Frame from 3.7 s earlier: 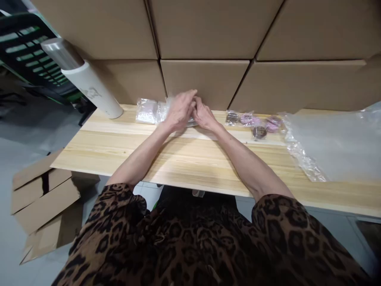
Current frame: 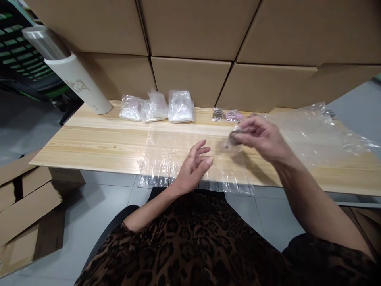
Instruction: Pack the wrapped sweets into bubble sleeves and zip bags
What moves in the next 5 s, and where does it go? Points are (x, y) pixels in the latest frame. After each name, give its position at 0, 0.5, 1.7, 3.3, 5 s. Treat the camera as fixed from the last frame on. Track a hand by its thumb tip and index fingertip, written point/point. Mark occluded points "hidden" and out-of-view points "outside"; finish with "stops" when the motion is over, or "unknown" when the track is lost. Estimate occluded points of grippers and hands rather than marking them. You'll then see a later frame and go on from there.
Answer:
clear plastic sleeve: (193, 161) (193, 161) (193, 161) (199, 161) (205, 160)
brown wrapped sweet: (234, 138) (201, 164) hidden (221, 153) hidden
pink wrapped sweet: (231, 116) (229, 116) (200, 161) (218, 153) hidden
left hand: (213, 159)/(206, 142) (203, 148)/(203, 149) (195, 150)/(195, 140) (156, 148)/(149, 143) (183, 139)/(182, 139)
right hand: (232, 138)/(239, 131) (232, 124)/(224, 117) (202, 161)/(211, 145) (211, 155)/(225, 160) (187, 128)/(192, 129)

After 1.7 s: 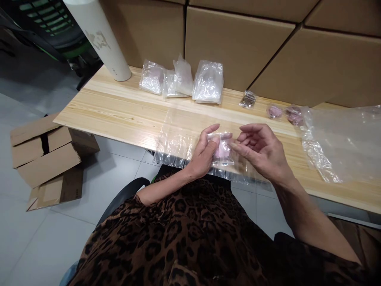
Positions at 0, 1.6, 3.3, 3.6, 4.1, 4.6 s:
clear plastic sleeve: (205, 147) (214, 148) (222, 148) (225, 150) (231, 142) (241, 146)
pink wrapped sweet: (221, 148) (242, 143) hidden hidden hidden hidden
left hand: (221, 134)/(220, 123) (174, 126)/(166, 120) (205, 121)/(205, 120) (212, 123)/(207, 120) (218, 120)/(213, 120) (239, 121)/(236, 124)
right hand: (228, 147)/(239, 132) (235, 144)/(247, 151) (214, 108)/(219, 110) (208, 121)/(211, 122) (218, 125)/(221, 107) (242, 126)/(237, 115)

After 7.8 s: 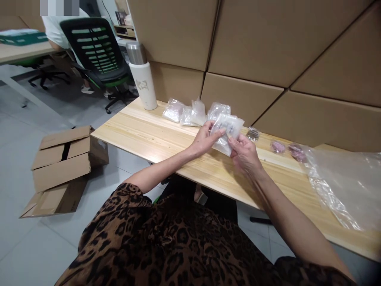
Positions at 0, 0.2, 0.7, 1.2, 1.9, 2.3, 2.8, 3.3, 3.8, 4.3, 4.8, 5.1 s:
clear plastic sleeve: (226, 132) (214, 106) (216, 117) (225, 120) stops
clear plastic sleeve: (346, 184) (346, 184) (346, 184) (346, 184) (366, 183) (361, 180) outside (380, 183) outside (302, 191) (229, 170) (235, 175)
left hand: (230, 127)/(222, 125) (215, 103)/(205, 97) (207, 114)/(211, 113) (215, 115)/(210, 113) (211, 118)/(210, 111) (212, 105)/(211, 91) (209, 123)/(209, 112) (210, 128)/(211, 116) (216, 130)/(215, 117) (255, 169)/(249, 157) (195, 148)/(192, 136) (200, 149)/(197, 124)
right hand: (226, 137)/(223, 132) (214, 107)/(219, 106) (207, 116)/(205, 116) (271, 140)/(273, 132) (317, 175)/(314, 181) (334, 177)/(332, 181) (334, 187)/(327, 192) (338, 195)/(338, 200) outside (260, 191)/(249, 186) (299, 165)/(294, 159) unknown

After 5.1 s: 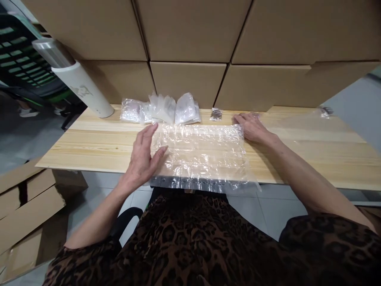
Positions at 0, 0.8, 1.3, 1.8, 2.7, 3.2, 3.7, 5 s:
clear plastic sleeve: (201, 156) (201, 156) (201, 156) (201, 156) (201, 156) (201, 156) (201, 156) (206, 163)
pink wrapped sweet: hidden hidden (211, 132) (201, 153) (194, 159) (189, 154) (201, 158) (192, 137)
dark wrapped sweet: (216, 114) (213, 113) (199, 143) (176, 144) (189, 161) (186, 159) (199, 161) (190, 141)
left hand: (163, 146)/(153, 122) (165, 163)/(155, 141) (198, 168)/(189, 136) (170, 143)/(178, 141) (201, 165)/(198, 160) (191, 158)/(192, 151) (185, 166)/(187, 148) (164, 146)/(158, 150)

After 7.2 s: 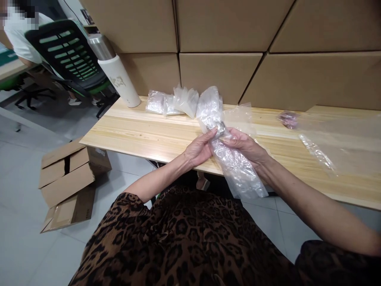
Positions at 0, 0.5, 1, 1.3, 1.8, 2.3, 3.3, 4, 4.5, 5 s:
clear plastic sleeve: (233, 155) (232, 149) (220, 149) (214, 143) (200, 111) (248, 134) (201, 89) (203, 100) (201, 98) (205, 93)
clear plastic sleeve: (339, 141) (339, 141) (339, 141) (339, 141) (339, 141) (339, 141) (339, 141) (339, 141) (366, 136) (347, 151)
left hand: (221, 127)/(221, 130) (220, 127)/(216, 123) (212, 122)/(213, 125) (212, 125)/(208, 125) (186, 100)/(187, 91) (231, 142)/(236, 129) (201, 88)/(193, 78) (198, 97)/(200, 98) (202, 94)/(203, 93) (220, 102)/(218, 96)
right hand: (220, 141)/(218, 131) (243, 128)/(253, 116) (224, 149)/(216, 138) (219, 158)/(211, 142) (225, 182)/(216, 177) (232, 140)/(227, 138) (206, 81)/(210, 86) (207, 96)/(206, 97) (306, 144)/(308, 145) (311, 150)/(305, 156)

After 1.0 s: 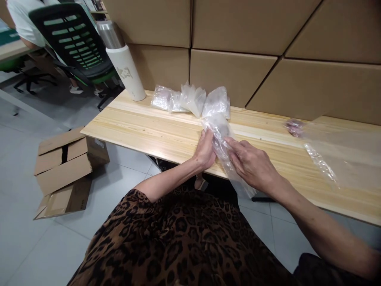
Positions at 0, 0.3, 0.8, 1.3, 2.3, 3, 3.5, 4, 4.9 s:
clear plastic sleeve: (225, 151) (219, 145) (210, 111) (260, 139) (210, 88) (210, 99) (209, 97) (214, 92) (209, 95)
clear plastic sleeve: (344, 153) (344, 153) (344, 153) (344, 153) (344, 153) (344, 153) (375, 150) (356, 163) (230, 157)
left hand: (219, 123)/(219, 126) (219, 126)/(214, 125) (196, 98)/(198, 89) (243, 145)/(246, 133) (210, 87)/(203, 76) (205, 96)/(206, 97) (210, 93)/(210, 92) (228, 103)/(226, 96) (186, 132)/(186, 118)
right hand: (229, 152)/(221, 139) (223, 161)/(216, 143) (228, 185)/(219, 179) (239, 143)/(234, 140) (216, 80)/(219, 86) (215, 96)/(213, 96) (310, 153)/(311, 154) (317, 159)/(309, 165) (285, 135)/(289, 130)

